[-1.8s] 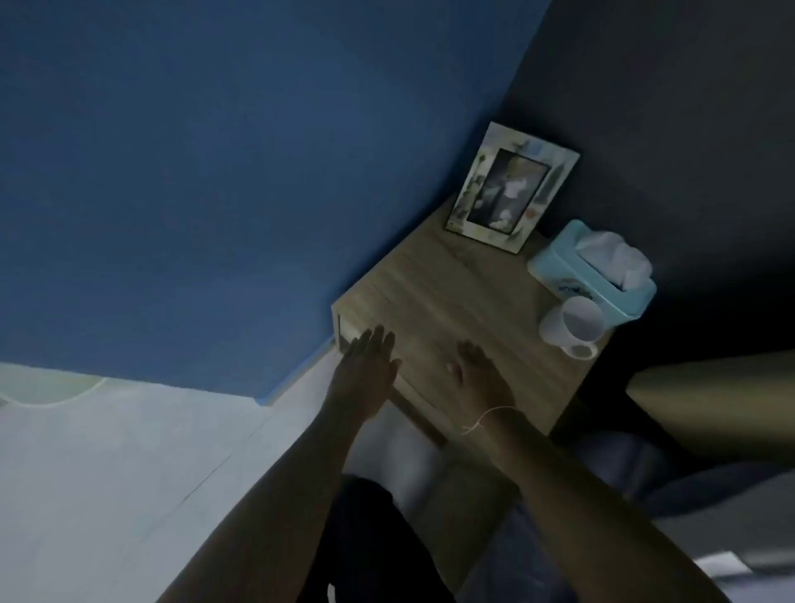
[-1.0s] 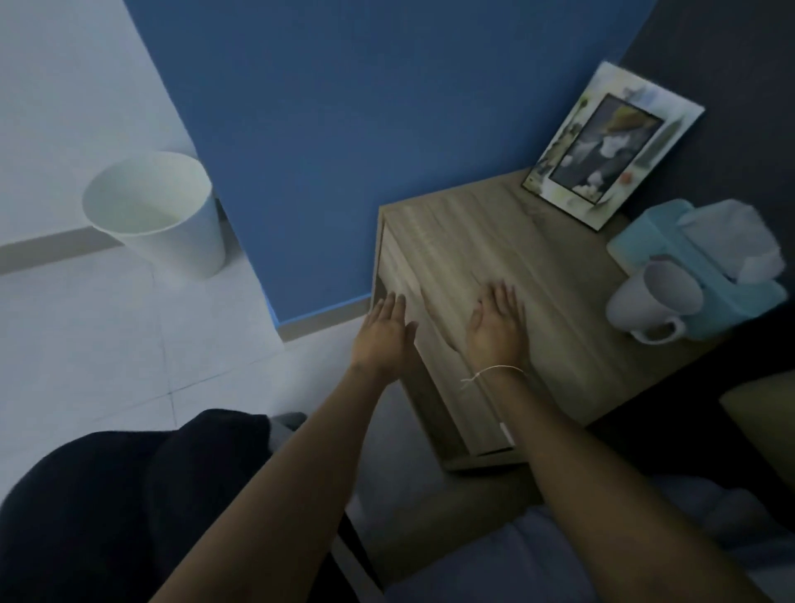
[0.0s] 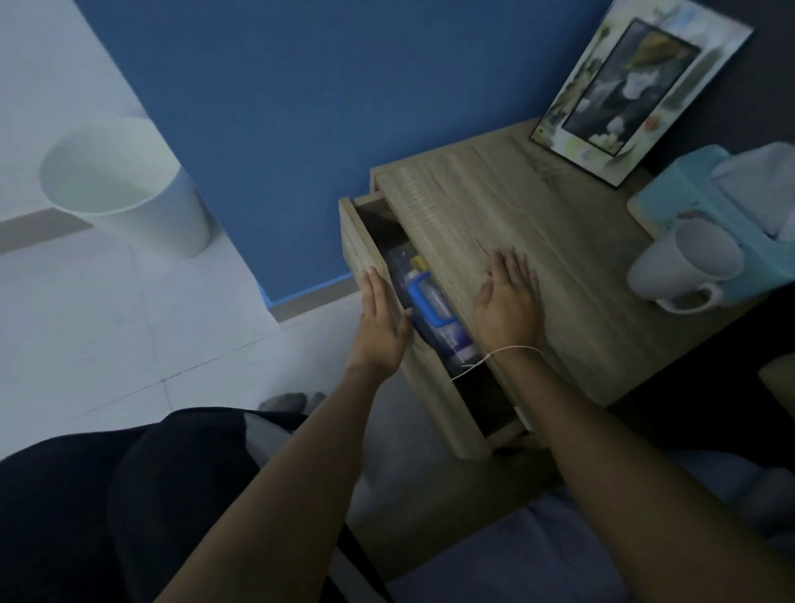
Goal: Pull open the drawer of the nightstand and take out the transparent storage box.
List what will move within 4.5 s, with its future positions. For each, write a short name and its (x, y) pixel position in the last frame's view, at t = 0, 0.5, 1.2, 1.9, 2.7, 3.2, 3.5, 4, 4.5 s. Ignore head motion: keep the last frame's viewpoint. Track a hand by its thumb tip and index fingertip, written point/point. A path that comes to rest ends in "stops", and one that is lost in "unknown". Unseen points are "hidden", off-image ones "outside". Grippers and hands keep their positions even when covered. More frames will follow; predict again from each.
wooden nightstand drawer: (420, 329) (401, 346) (390, 349) stops
transparent storage box with blue handle: (435, 311) (435, 311) (435, 311) (435, 311) (363, 337) (365, 328) (352, 296) (450, 214) (490, 225)
left hand: (413, 307)/(370, 269) (345, 336)/(317, 277) (305, 330)/(290, 287) (310, 327)/(291, 283) (367, 272)/(338, 252) (376, 261)/(337, 258) (362, 216)/(319, 217) (431, 135)/(395, 116) (466, 160)/(438, 135)
right hand: (492, 279)/(500, 253) (493, 279)/(498, 255) (490, 279)/(503, 252) (491, 278)/(501, 256) (350, 413)/(398, 326) (350, 397)/(398, 312) (337, 373)/(394, 273) (470, 290)/(520, 167) (517, 288)/(549, 179)

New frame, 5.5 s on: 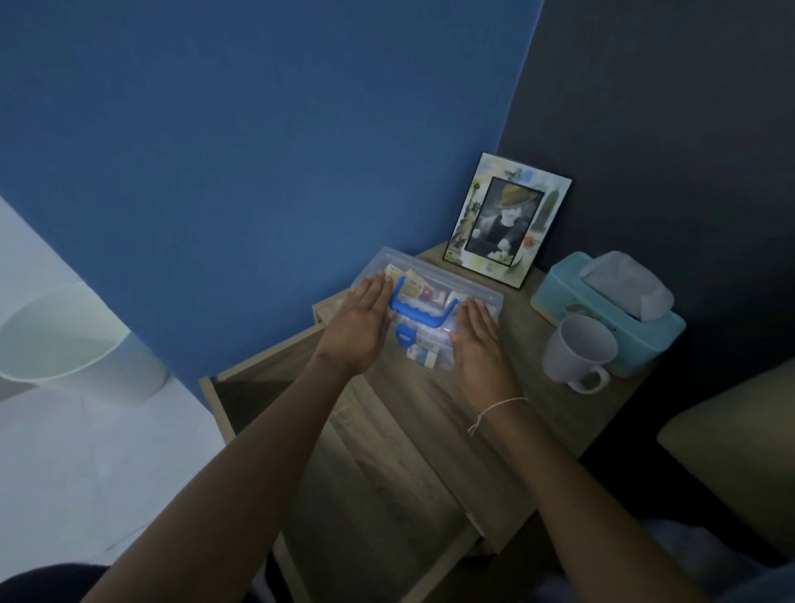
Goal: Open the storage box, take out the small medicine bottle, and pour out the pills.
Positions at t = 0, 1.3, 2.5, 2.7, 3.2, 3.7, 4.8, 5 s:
left hand: (389, 310)/(384, 277) (405, 312)/(397, 324) (384, 320)/(353, 284) (371, 296)/(353, 262) (401, 247)/(369, 197) (397, 257)/(386, 230) (430, 278)/(436, 275) (438, 287)/(443, 286)
right hand: (455, 333)/(465, 299) (450, 330)/(469, 295) (451, 329)/(496, 295) (472, 309)/(499, 289) (520, 227)/(524, 234) (481, 259)/(516, 236) (459, 389)/(487, 363) (456, 393)/(484, 367)

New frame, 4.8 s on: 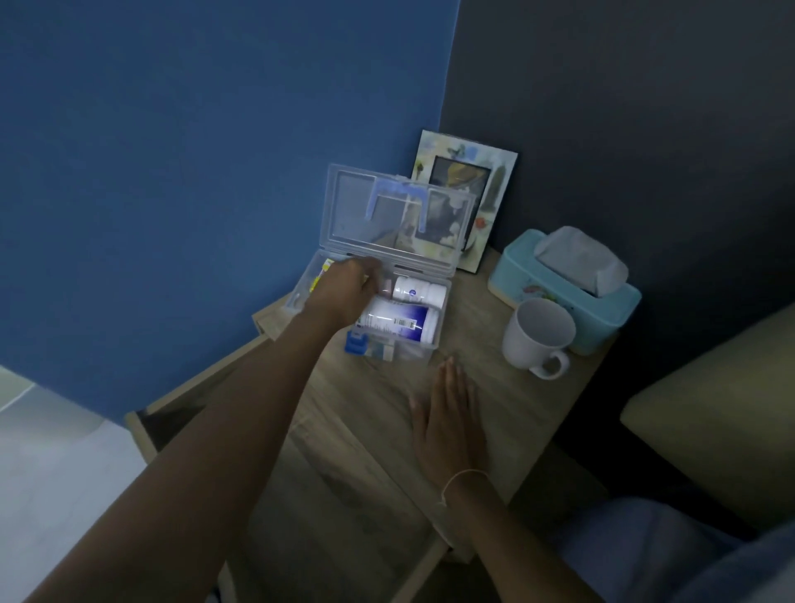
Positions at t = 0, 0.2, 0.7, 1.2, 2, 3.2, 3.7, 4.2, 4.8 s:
small pink pill jar: (386, 286) (385, 284) (380, 277) (375, 270) (393, 434) (423, 438) (444, 441) (453, 444) (454, 440)
small clear round jar lid: hidden hidden hidden (368, 269) (384, 429) (418, 428) (439, 430) (445, 421) (448, 414)
left hand: (372, 275)/(380, 270) (384, 283)/(390, 282) (397, 295)/(395, 284) (382, 274)/(378, 260) (401, 446)/(410, 425) (442, 449)/(406, 424) (442, 451)/(451, 420) (466, 435)/(437, 409) (459, 421)/(445, 407)
right hand: (415, 393)/(444, 360) (413, 397)/(441, 364) (414, 397)/(442, 365) (417, 397)/(442, 365) (402, 417)/(389, 422) (435, 428)/(402, 427) (454, 421)/(428, 433) (458, 433)/(435, 420) (462, 431)/(442, 421)

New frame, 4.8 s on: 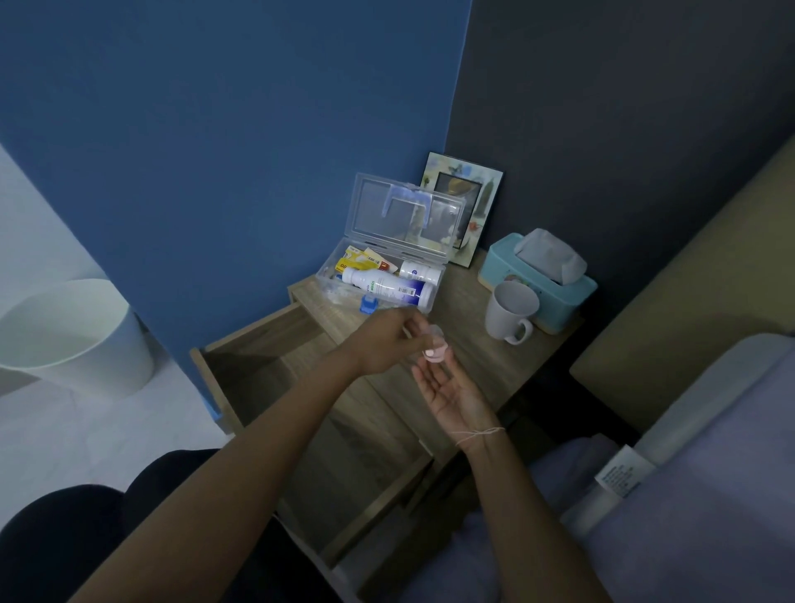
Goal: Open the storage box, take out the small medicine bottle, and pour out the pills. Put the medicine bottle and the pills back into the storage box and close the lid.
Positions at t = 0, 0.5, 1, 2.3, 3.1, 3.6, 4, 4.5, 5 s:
small pink pill jar: (435, 353) (427, 358) (434, 353) (441, 392) stops
small clear round jar lid: (432, 336) (403, 332) (401, 350) (411, 382) (412, 376) hidden hidden hidden hidden
white mug: (511, 310) (511, 310) (511, 310) (511, 310) (511, 310) (511, 310) (509, 308) (493, 321) (476, 347)
left hand: (438, 338)/(431, 333) (410, 344)/(410, 326) (405, 364)/(408, 343) (413, 387)/(412, 372) (410, 378)/(408, 357) (443, 344)/(428, 299) (432, 347)/(422, 305) (421, 355)/(422, 305) (420, 351)/(422, 304)
right hand: (442, 352)/(428, 344) (435, 361)/(427, 344) (444, 354)/(434, 341) (429, 404)/(437, 385) (433, 390)/(456, 371) (488, 325)/(532, 310) (502, 320)/(521, 325) (487, 335)/(498, 346) (466, 364)/(480, 375)

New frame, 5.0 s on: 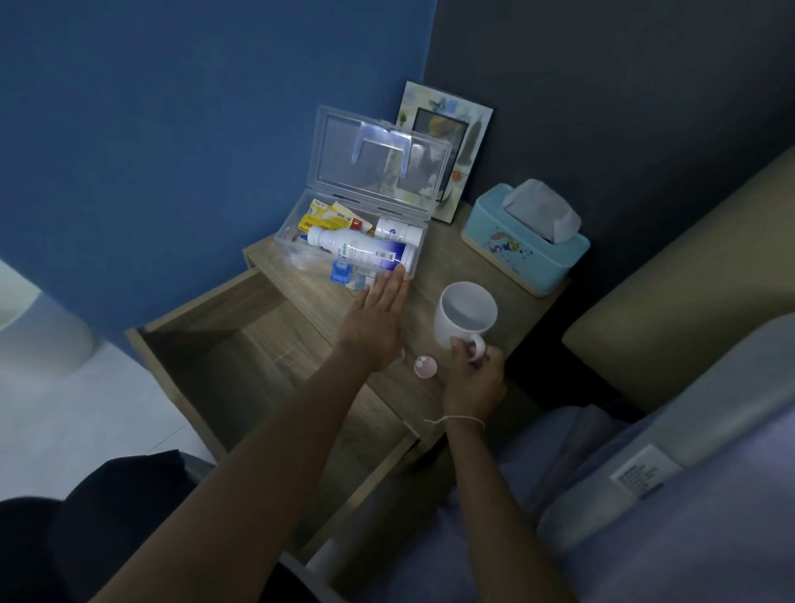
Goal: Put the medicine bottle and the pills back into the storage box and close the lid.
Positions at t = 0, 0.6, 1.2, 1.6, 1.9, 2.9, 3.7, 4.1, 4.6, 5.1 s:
transparent storage box with blue handle: (356, 234) (356, 234) (356, 234) (366, 242) (365, 240) (354, 244) (344, 244) stops
left hand: (402, 324)/(404, 271) (377, 334)/(375, 277) (322, 208)/(308, 168) (326, 185)/(305, 153) (310, 158)/(303, 148) (301, 221)/(290, 212) (332, 286)/(329, 275) (336, 264)/(324, 255) (346, 277)/(325, 237) (342, 275)/(325, 235)
right hand: (454, 338)/(469, 349) (419, 334)/(463, 307) (391, 199)/(433, 176) (408, 181)/(448, 182) (448, 165)/(438, 177) (365, 251)/(417, 216) (365, 252)/(405, 216) stops

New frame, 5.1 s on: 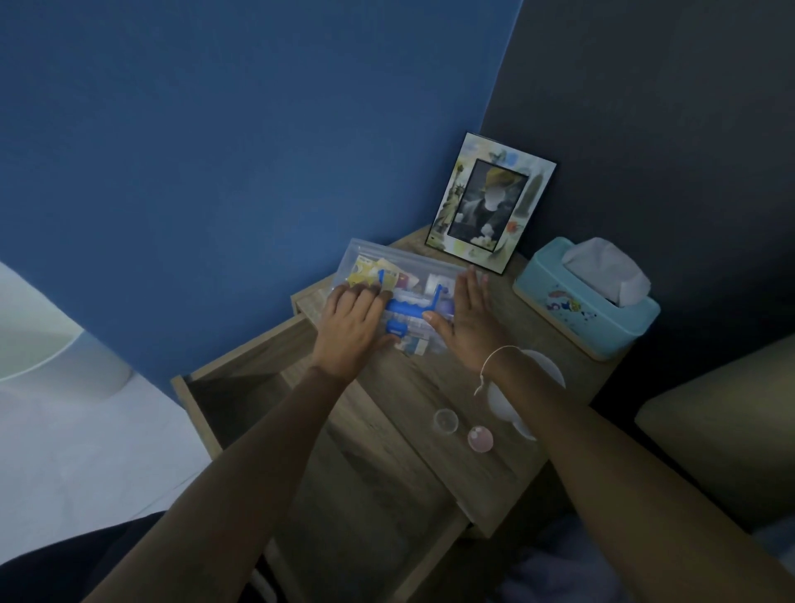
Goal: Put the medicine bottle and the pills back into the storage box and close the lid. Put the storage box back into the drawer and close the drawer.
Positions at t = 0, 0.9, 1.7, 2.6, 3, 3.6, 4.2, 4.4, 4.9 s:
wooden nightstand drawer: (325, 466) (325, 466) (325, 466) (325, 466) (325, 466) (325, 466) (344, 464) (355, 456) (374, 431)
transparent storage box with blue handle: (400, 297) (403, 302) (291, 441) (315, 454) stops
left hand: (396, 333)/(381, 292) (343, 272)/(337, 268) (213, 381)/(224, 356) (292, 418)/(276, 387) (305, 445)/(300, 391) (253, 404)/(230, 369) (241, 400)/(200, 384) (262, 384)/(223, 370) (298, 348)/(269, 336)
right hand: (426, 312)/(464, 273) (455, 284)/(466, 290) (315, 465)/(345, 442) (323, 495)/(374, 467) (325, 481)/(359, 438) (330, 366)/(343, 333) (365, 342)/(366, 315) stops

